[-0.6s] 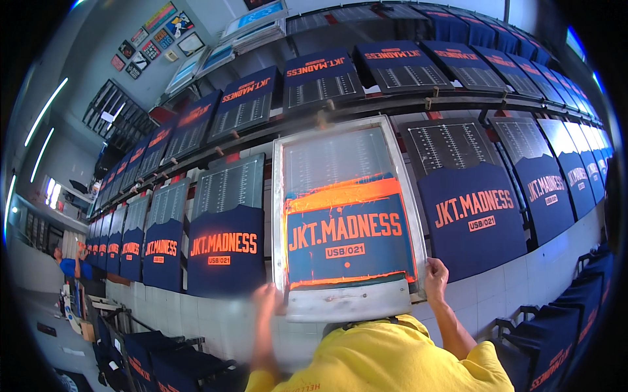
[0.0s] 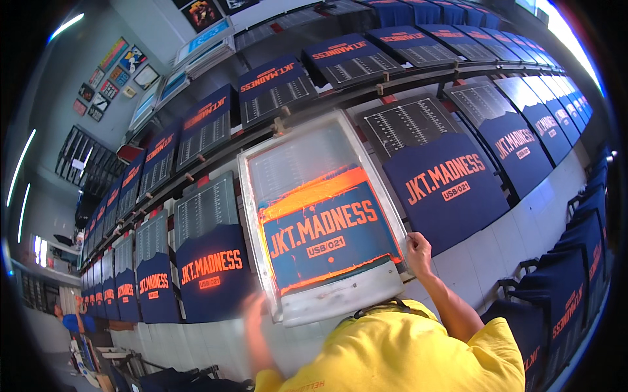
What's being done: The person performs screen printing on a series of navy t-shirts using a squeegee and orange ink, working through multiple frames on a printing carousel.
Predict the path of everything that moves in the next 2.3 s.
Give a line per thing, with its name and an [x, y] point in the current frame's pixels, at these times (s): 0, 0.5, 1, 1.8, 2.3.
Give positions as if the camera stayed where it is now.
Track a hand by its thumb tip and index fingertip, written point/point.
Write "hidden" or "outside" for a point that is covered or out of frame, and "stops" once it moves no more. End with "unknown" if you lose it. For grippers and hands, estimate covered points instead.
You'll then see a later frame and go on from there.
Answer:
screen printing frame with orange ink: [319, 216] [325, 218] [407, 188] [440, 170] [437, 169]
left hand: [260, 292]/[262, 294] [258, 291]/[263, 293] [347, 279]/[346, 280] [391, 248]/[390, 253] [387, 246]/[386, 252]
right hand: [409, 238]/[408, 236] [413, 237]/[412, 230] [483, 205]/[480, 200] [501, 189]/[498, 185] [500, 189]/[497, 185]

